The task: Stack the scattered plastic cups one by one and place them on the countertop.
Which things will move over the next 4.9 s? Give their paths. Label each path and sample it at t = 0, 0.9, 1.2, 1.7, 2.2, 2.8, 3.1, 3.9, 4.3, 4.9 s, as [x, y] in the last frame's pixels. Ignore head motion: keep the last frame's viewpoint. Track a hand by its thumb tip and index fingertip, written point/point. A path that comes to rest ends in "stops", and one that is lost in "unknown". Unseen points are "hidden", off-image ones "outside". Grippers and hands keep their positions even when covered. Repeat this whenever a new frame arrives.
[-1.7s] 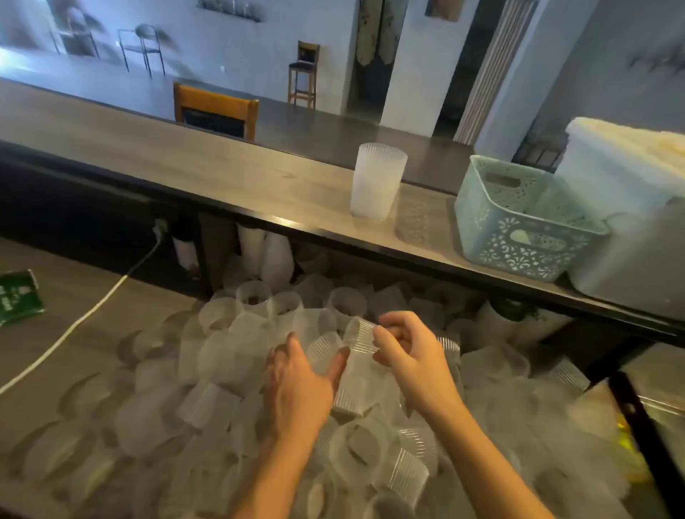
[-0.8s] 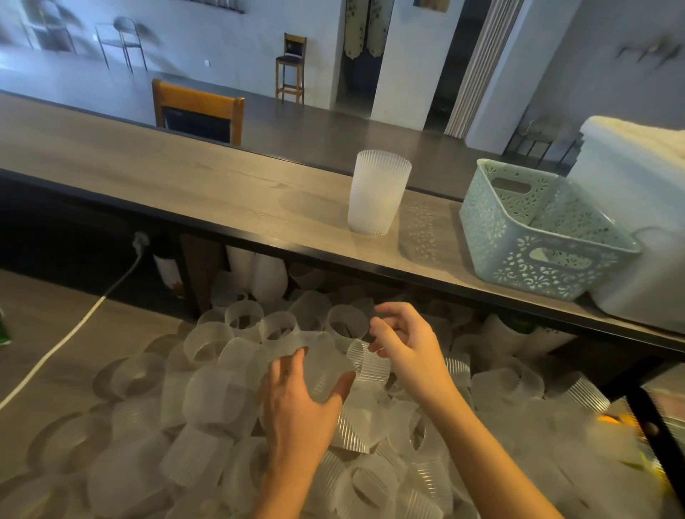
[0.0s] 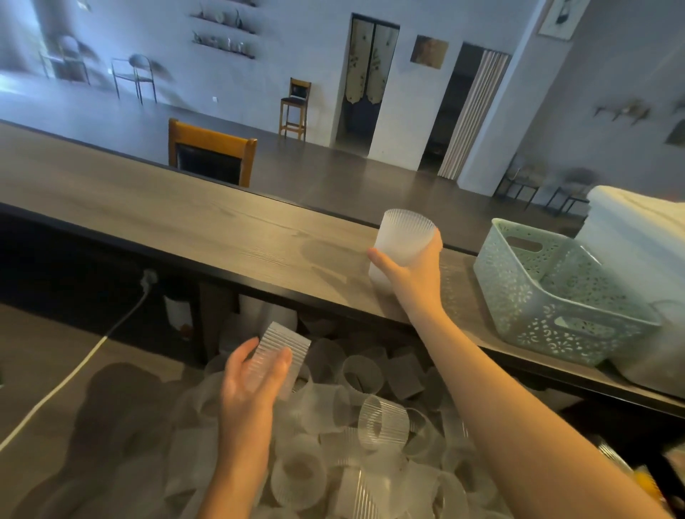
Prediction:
stack of ribbed plastic cups: [400, 246] [424, 424] [443, 515] outside outside outside outside outside outside outside
translucent ribbed plastic cup: [277, 360] [344, 346] [399, 443] [424, 517] hidden hidden hidden hidden hidden hidden
translucent ribbed plastic cup: hidden hidden hidden hidden hidden [392, 494] [381, 478] [376, 504] outside hidden
left hand: [287, 357]/[264, 333] [353, 357]/[333, 300] [432, 477]/[400, 385] outside/[439, 465] outside/[419, 509] outside/[372, 453] [410, 502]/[372, 439] [385, 518]/[363, 460] outside/[419, 500] outside
right hand: [367, 249]/[430, 222] [388, 466]/[437, 396] outside/[448, 470] outside outside outside outside outside outside outside

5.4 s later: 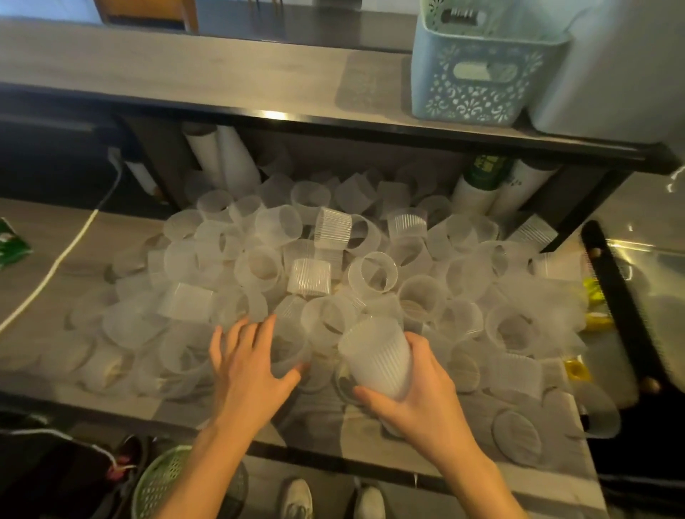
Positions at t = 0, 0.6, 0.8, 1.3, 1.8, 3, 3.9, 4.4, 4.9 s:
stack of ribbed plastic cups: [377, 357] [354, 360] [343, 374] [358, 390] [364, 400] [403, 376] [408, 377] [470, 382] [504, 405]
translucent ribbed plastic cup: [285, 345] [285, 334] [295, 346] [324, 363] hidden hidden hidden hidden hidden
translucent ribbed plastic cup: hidden hidden hidden hidden [327, 316] [327, 316] [379, 339] hidden hidden
left hand: [303, 365]/[271, 321] [307, 353]/[304, 292] [312, 337]/[327, 298] [351, 358]/[362, 316] [374, 346]/[372, 295] [347, 336]/[315, 298] [388, 334]/[384, 292] [405, 354]/[396, 325] [448, 396]/[394, 356]
right hand: [353, 392]/[393, 335] [331, 405]/[360, 328] [322, 420]/[348, 335] [334, 430]/[360, 343] [340, 443]/[363, 357] [383, 418]/[413, 356] [382, 414]/[416, 335] [440, 420]/[490, 358] [478, 439]/[531, 384]

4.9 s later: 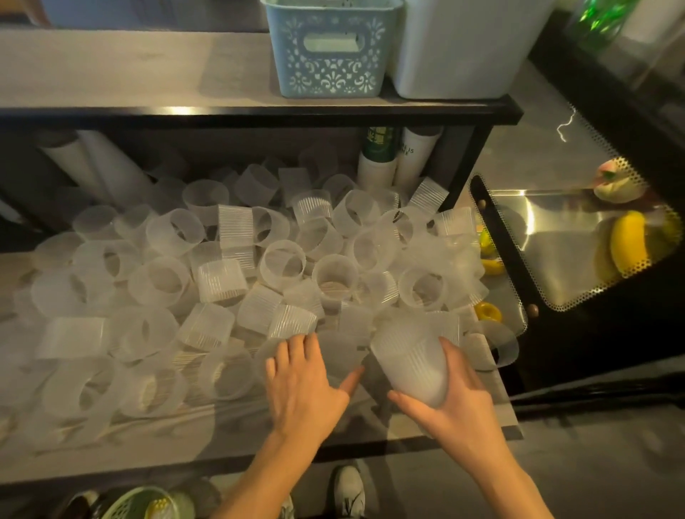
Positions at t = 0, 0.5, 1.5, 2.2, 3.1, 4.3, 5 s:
stack of ribbed plastic cups: [411, 360] [385, 366] [318, 391] [335, 375] [329, 376] [398, 371] [367, 374]
translucent ribbed plastic cup: [336, 356] [320, 353] hidden hidden hidden hidden hidden
translucent ribbed plastic cup: hidden hidden hidden [277, 366] [296, 342] hidden hidden
translucent ribbed plastic cup: [355, 322] [355, 322] [355, 322] [355, 322] [355, 322] [341, 319] [330, 351]
left hand: [365, 365]/[315, 340] [342, 369]/[304, 331] [302, 374]/[308, 338] [299, 386]/[261, 354] [309, 352]/[296, 313] [346, 343]/[324, 300] [337, 345]/[336, 316]
right hand: [391, 398]/[433, 335] [371, 405]/[401, 338] [300, 439]/[322, 353] [324, 421]/[347, 350] [314, 420]/[330, 349] [389, 410]/[413, 348] [355, 420]/[372, 342]

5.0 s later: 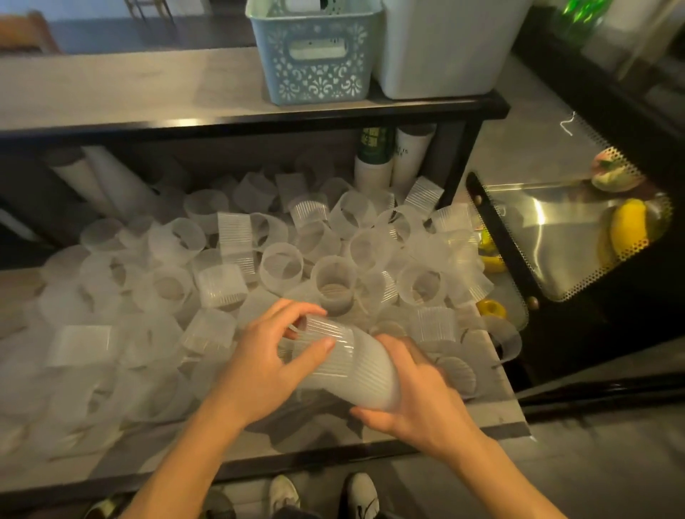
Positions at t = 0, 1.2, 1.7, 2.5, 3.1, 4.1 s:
stack of ribbed plastic cups: [364, 370] [431, 383] [409, 370] [407, 365] [447, 373] [396, 374]
translucent ribbed plastic cup: [392, 324] [371, 327] [370, 329] hidden hidden hidden
translucent ribbed plastic cup: [435, 325] [435, 325] [435, 325] [435, 325] [396, 331] [373, 328]
left hand: [330, 340]/[330, 312] [391, 337]/[357, 306] [379, 329]/[366, 295] [362, 310]/[351, 304] [416, 338]/[380, 325] [374, 332]/[355, 290]
right hand: [352, 416]/[368, 338] [411, 417]/[451, 356] [395, 402]/[423, 343] [397, 405]/[424, 346] [430, 411]/[464, 350] [380, 411]/[412, 340]

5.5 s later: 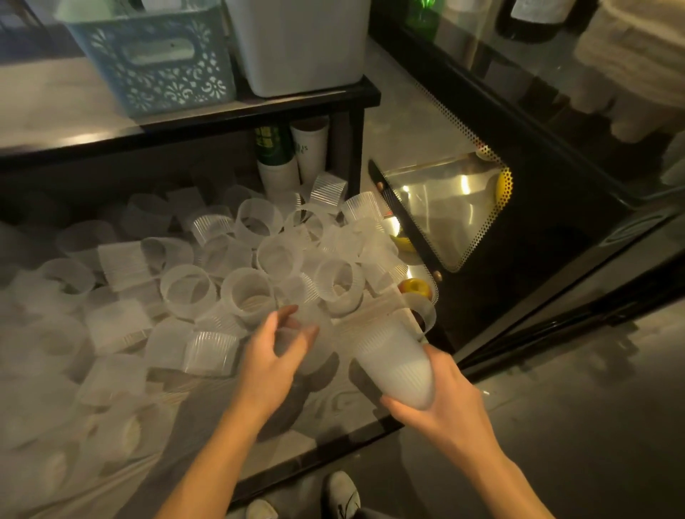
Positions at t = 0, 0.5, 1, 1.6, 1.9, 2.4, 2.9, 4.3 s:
stack of ribbed plastic cups: [395, 365] [367, 382] [395, 367] [443, 376] [430, 366] [348, 363] [292, 364] [240, 394]
translucent ribbed plastic cup: [305, 338] [326, 344] hidden hidden hidden hidden hidden hidden
translucent ribbed plastic cup: [413, 316] [413, 316] [413, 316] [409, 311] [378, 316] [312, 326] hidden hidden
translucent ribbed plastic cup: hidden hidden hidden hidden hidden hidden [201, 354] [168, 369]
left hand: [318, 325]/[302, 304] [334, 330]/[329, 305] [354, 310]/[362, 306] [427, 325]/[402, 286] [390, 328]/[371, 289] [321, 335]/[314, 301] [232, 347]/[202, 331] [151, 372]/[153, 346]
right hand: [380, 402]/[413, 344] [357, 424]/[379, 351] [380, 416]/[415, 359] [424, 414]/[463, 373] [413, 405]/[450, 359] [336, 403]/[364, 332] [293, 417]/[310, 348] [244, 443]/[261, 377]

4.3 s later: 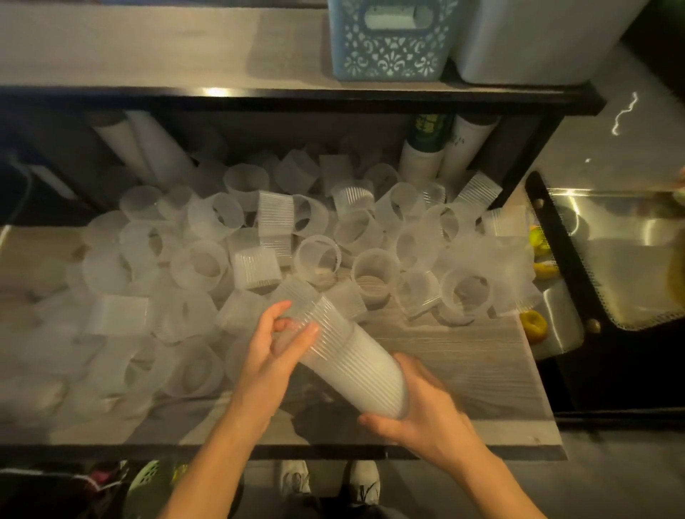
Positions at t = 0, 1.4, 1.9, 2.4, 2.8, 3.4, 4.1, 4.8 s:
stack of ribbed plastic cups: [362, 372] [322, 360] [289, 374] [291, 358] [268, 368] [254, 353] [239, 367] [220, 354]
translucent ribbed plastic cup: hidden [215, 341] [235, 345] hidden hidden hidden hidden hidden
translucent ribbed plastic cup: hidden [113, 368] [113, 368] [113, 368] [113, 368] [156, 326] [193, 343] hidden
left hand: [318, 331]/[301, 301] [218, 335]/[198, 306] [240, 337]/[242, 312] [209, 361]/[192, 338] [170, 363]/[91, 346] [160, 319]/[157, 285] [204, 356]/[205, 303] [154, 405]/[98, 377]
right hand: [361, 420]/[382, 363] [318, 411]/[345, 352] [291, 431]/[307, 348] [291, 412]/[316, 341] [268, 420]/[295, 349] [258, 402]/[277, 332] [244, 422]/[268, 350] [218, 405]/[252, 343]

